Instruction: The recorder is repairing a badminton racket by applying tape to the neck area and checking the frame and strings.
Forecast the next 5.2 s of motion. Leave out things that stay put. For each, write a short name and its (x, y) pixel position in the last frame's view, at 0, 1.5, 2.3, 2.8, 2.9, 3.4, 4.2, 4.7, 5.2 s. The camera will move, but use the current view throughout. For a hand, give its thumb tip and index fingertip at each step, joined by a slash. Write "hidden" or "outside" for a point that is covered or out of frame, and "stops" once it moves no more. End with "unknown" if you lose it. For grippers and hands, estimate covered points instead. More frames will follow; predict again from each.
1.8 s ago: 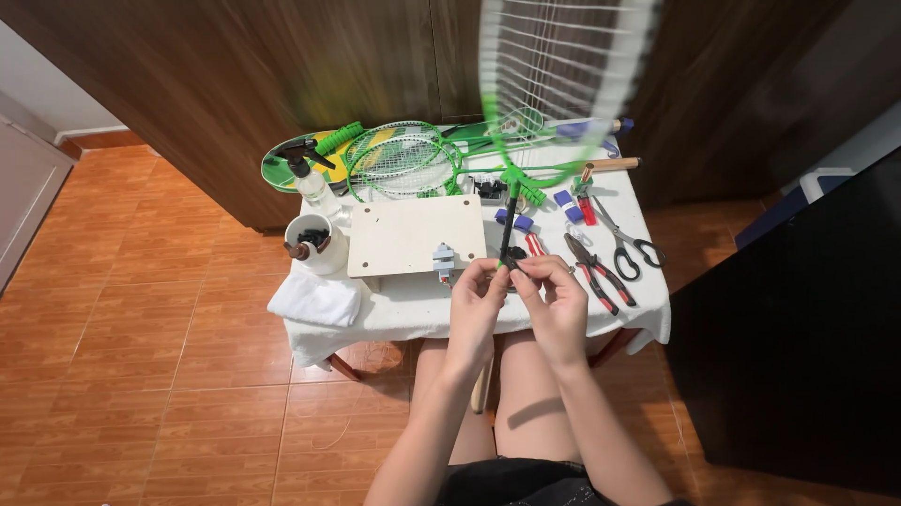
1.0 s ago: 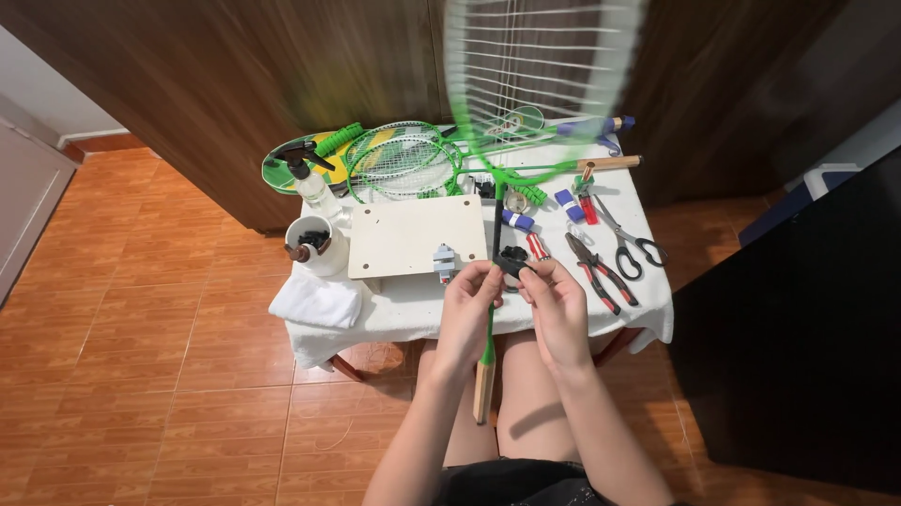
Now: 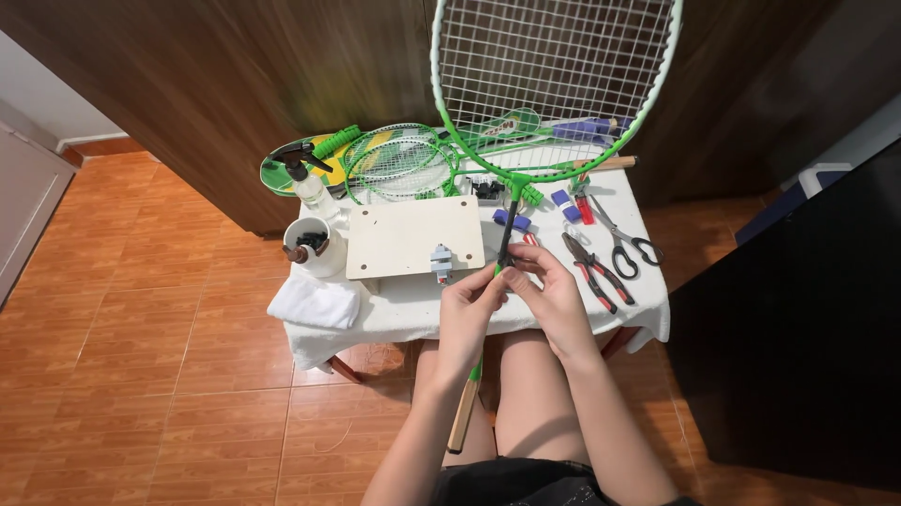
green and white badminton racket with taped shaft: (517, 181) (495, 194) (495, 197) (495, 200) (504, 197) (509, 207) (503, 205) (500, 204) (489, 208)
left hand: (504, 276)/(510, 260) (513, 275)/(520, 270) (508, 274)/(508, 276) (511, 275)/(499, 275) (512, 277)/(498, 279) (502, 278)/(488, 282) (505, 281)/(511, 284) (499, 277)/(501, 277) (496, 276)/(491, 273)
right hand: (510, 270)/(507, 250) (531, 264)/(520, 255) (540, 273)/(530, 263) (547, 262)/(535, 248) (546, 259)/(529, 244) (515, 257)/(511, 245) (513, 266)/(508, 260) (525, 262)/(516, 258) (533, 261)/(523, 258)

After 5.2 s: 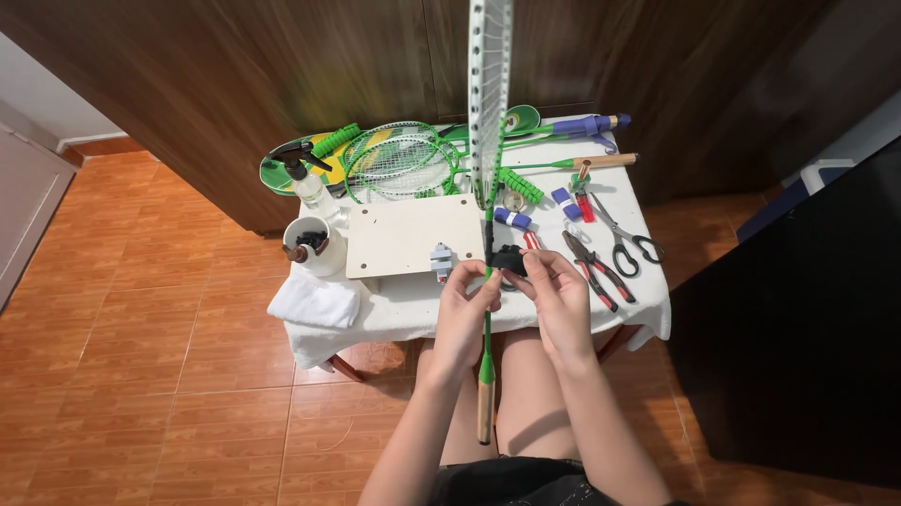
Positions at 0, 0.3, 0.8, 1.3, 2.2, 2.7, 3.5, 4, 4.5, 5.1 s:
green and white badminton racket with taped shaft: (489, 207) (506, 210) (505, 205) (512, 210) (501, 210) (506, 214) (497, 222) (498, 222) (500, 226) (511, 219)
left hand: (496, 275)/(491, 272) (488, 272)/(501, 270) (493, 273)/(497, 275) (502, 278)/(503, 278) (504, 278)/(498, 269) (502, 281)/(513, 281) (501, 283)/(505, 280) (500, 287)/(495, 286) (506, 288)/(500, 285) (501, 285)/(509, 284)
right hand: (533, 260)/(523, 257) (538, 259)/(528, 255) (521, 258)/(518, 253) (512, 267)/(508, 259) (522, 272)/(518, 268) (536, 262)/(530, 264) (533, 263)/(529, 245) (514, 266)/(510, 258) (512, 272)/(510, 267) (526, 266)/(522, 265)

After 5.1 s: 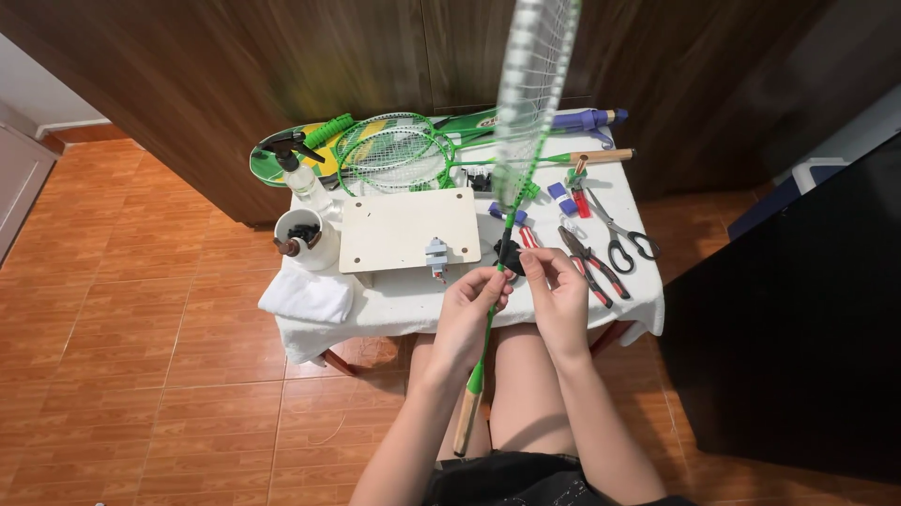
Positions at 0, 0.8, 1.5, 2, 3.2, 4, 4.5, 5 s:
green and white badminton racket with taped shaft: (511, 211) (505, 222) (511, 214) (508, 215) (504, 218) (514, 229) (529, 237) (534, 234)
left hand: (501, 277)/(509, 277) (510, 280)/(502, 280) (511, 278)/(516, 277) (505, 277)/(506, 275) (499, 273)/(503, 264) (511, 268)/(512, 258) (509, 277)/(511, 264) (509, 274)/(506, 271)
right hand: (527, 258)/(522, 257) (528, 255)/(521, 248) (515, 264)/(511, 255) (521, 262)/(514, 259) (526, 269)/(519, 267) (531, 282)/(526, 273) (529, 264)/(516, 258) (523, 266)/(521, 262)

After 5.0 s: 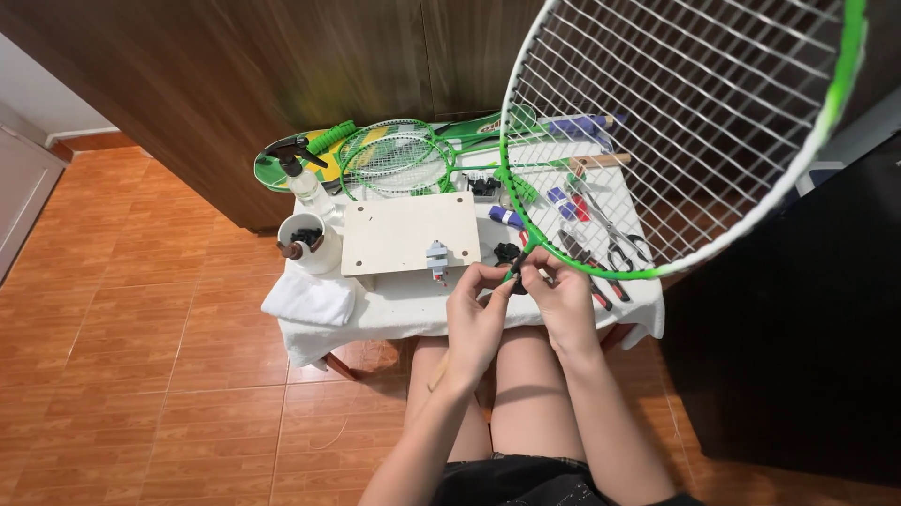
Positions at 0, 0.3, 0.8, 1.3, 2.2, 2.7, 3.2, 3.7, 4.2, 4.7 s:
green and white badminton racket with taped shaft: (535, 239) (526, 237) (486, 219) (480, 208) (469, 217) (467, 214) (469, 206) (464, 212) stops
strip of black tape: (518, 277) (516, 279) (495, 279) (486, 264) (487, 258) (483, 258) stops
left hand: (510, 279)/(508, 276) (510, 281)/(508, 278) (497, 275)/(507, 267) (493, 275)/(507, 256) (482, 265)/(484, 253) (475, 264)/(471, 257) (475, 261)/(474, 246) (474, 259)/(471, 246) (471, 258)/(468, 249) (470, 255)/(469, 255)
right hand: (525, 270)/(523, 267) (523, 268)/(521, 262) (536, 272)/(520, 256) (520, 355)/(503, 365) (523, 367)/(509, 367) (531, 367)/(501, 374) (526, 356)/(498, 359) (516, 353)/(508, 337) (516, 352)/(515, 326) (515, 352)/(510, 327)

